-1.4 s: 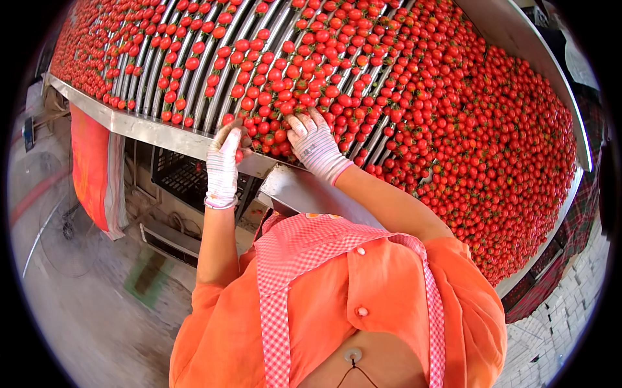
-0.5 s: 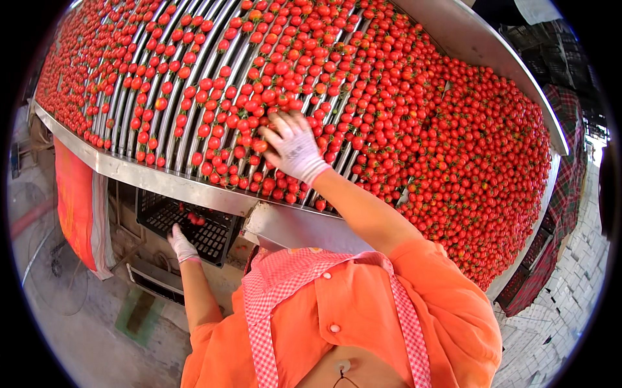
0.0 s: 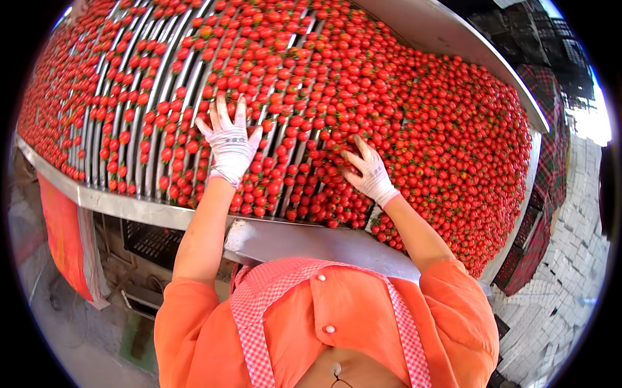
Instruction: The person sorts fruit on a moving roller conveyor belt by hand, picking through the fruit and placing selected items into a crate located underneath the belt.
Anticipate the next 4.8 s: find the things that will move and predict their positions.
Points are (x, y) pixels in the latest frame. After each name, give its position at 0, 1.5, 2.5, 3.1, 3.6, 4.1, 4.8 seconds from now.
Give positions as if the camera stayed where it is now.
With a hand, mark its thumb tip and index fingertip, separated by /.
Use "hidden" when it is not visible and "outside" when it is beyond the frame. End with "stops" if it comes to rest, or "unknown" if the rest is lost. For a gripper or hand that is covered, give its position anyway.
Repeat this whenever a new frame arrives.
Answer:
left hand: (259, 127)/(241, 98) (318, 81)/(318, 53) (391, 158)/(395, 139) (340, 151)/(345, 126) (318, 223)/(342, 202) (371, 145)/(388, 117) (311, 134)/(308, 114)
right hand: (347, 171)/(345, 152) (361, 68)/(366, 53) (407, 102)/(409, 94) (373, 169)/(379, 156) (361, 230)/(356, 214) (385, 152)/(388, 130) (371, 147)/(372, 134)

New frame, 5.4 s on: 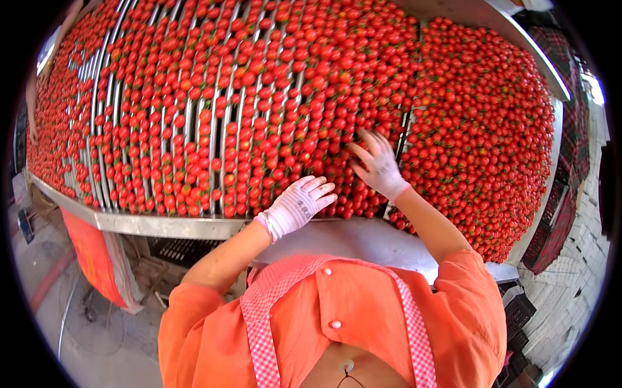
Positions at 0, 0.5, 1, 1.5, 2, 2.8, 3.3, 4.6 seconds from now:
left hand: (318, 201)/(332, 192) (326, 87)/(318, 50) (371, 125)/(372, 98) (359, 220)/(370, 204) (344, 30)/outside (402, 129)/(406, 90) (366, 148)/(369, 144) (307, 24)/(313, 15)
right hand: (356, 163)/(351, 143) (334, 52)/(338, 34) (380, 74)/(385, 62) (382, 212)/(381, 191) (394, 30)/(405, 22) (405, 88)/(402, 71) (390, 210)/(391, 194) (395, 121)/(399, 106)

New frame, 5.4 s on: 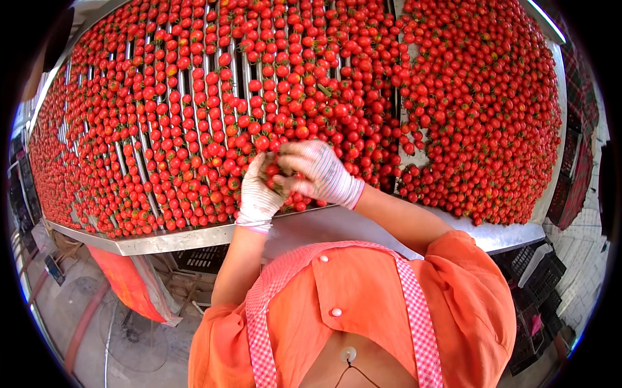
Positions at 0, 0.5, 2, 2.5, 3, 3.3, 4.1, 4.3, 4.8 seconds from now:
handful of red cherry tomatoes: (273, 175) (282, 158) (240, 251) hidden hidden hidden hidden hidden hidden
left hand: (257, 154)/(269, 154) (274, 138)/(282, 133) (218, 265)/(220, 277) (274, 162)/(240, 132) (374, 115)/(364, 83) (350, 162)/(342, 131) (397, 165)/(401, 146) (345, 101)/(338, 87) (352, 59)/(338, 35)
right hand: (287, 179)/(288, 166) (311, 94)/(315, 84) (301, 101)/(295, 82) (287, 145)/(270, 131) (381, 57)/(384, 40) (346, 147)/(348, 124) (421, 124)/(425, 110) (361, 122)/(366, 97) (359, 60)/(360, 40)

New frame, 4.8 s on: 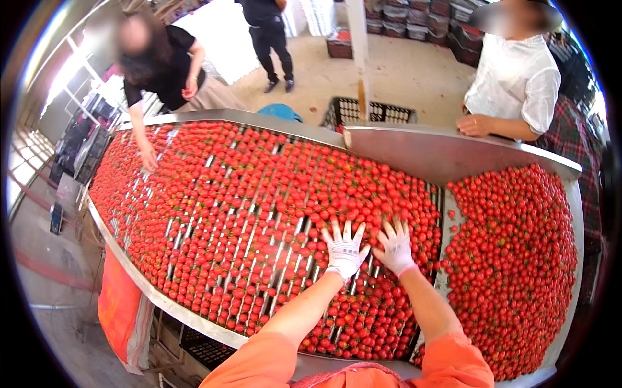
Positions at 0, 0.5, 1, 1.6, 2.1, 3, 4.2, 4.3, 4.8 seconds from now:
left hand: (368, 247)/(362, 224) (410, 259)/(412, 249) (368, 199)/(365, 180) (403, 236)/(405, 221) (393, 261)/(395, 241) (418, 319)/(418, 303) (415, 337)/(421, 323) (407, 337)/(416, 323) (372, 342)/(379, 316)
right hand: (374, 248)/(378, 230) (427, 219)/(432, 204) (378, 205)/(378, 189) (416, 197)/(420, 186) (396, 211)/(397, 195) (417, 312)/(422, 297) (408, 337)/(413, 322) (415, 334)/(420, 319) (386, 340)/(381, 333)

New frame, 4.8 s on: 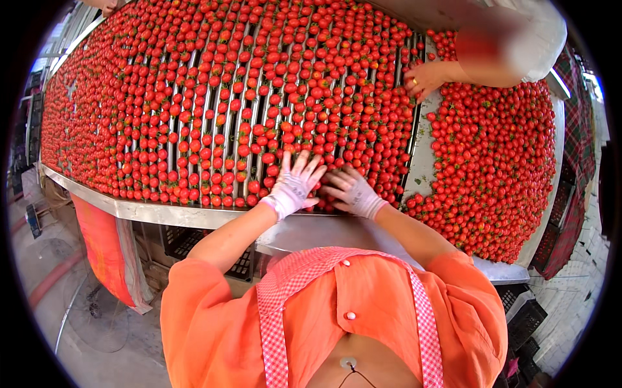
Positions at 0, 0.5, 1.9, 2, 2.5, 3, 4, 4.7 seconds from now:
handful of red cherry tomatoes: hidden hidden (289, 169) (290, 167) (309, 153) (250, 229) hidden hidden
left hand: (318, 203)/(324, 166) (313, 121)/(314, 117) (276, 152)/(287, 147) (277, 151)/(286, 147) (293, 136)/(305, 127) (235, 225)/(243, 214) (161, 180)/(151, 175) (188, 162)/(172, 156)
right hand: (336, 200)/(327, 189) (309, 78)/(320, 73) (299, 156)/(293, 144) (312, 110)/(313, 102) (315, 113)/(314, 103) (299, 202)/(285, 187) (396, 166)/(400, 149) (403, 166)/(406, 153)

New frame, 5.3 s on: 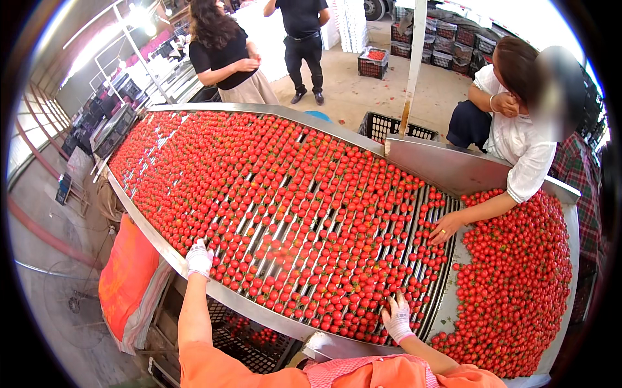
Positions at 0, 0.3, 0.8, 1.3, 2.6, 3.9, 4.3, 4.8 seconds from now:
handful of red cherry tomatoes: hidden (211, 253) (233, 330) (245, 333) hidden hidden hidden hidden
left hand: (211, 250)/(203, 243) (202, 246)/(209, 244) (226, 324)/(230, 321) (224, 332)/(223, 337) (371, 240)/(372, 228) (372, 230)/(371, 225) (374, 216)/(374, 209) (346, 156)/(336, 153)
right hand: (385, 311)/(390, 298) (349, 308)/(352, 287) (415, 288)/(416, 277) (337, 327)/(332, 316) (424, 253)/(430, 242) (406, 285)/(412, 268) (418, 294)/(428, 280) (424, 300)/(433, 286)

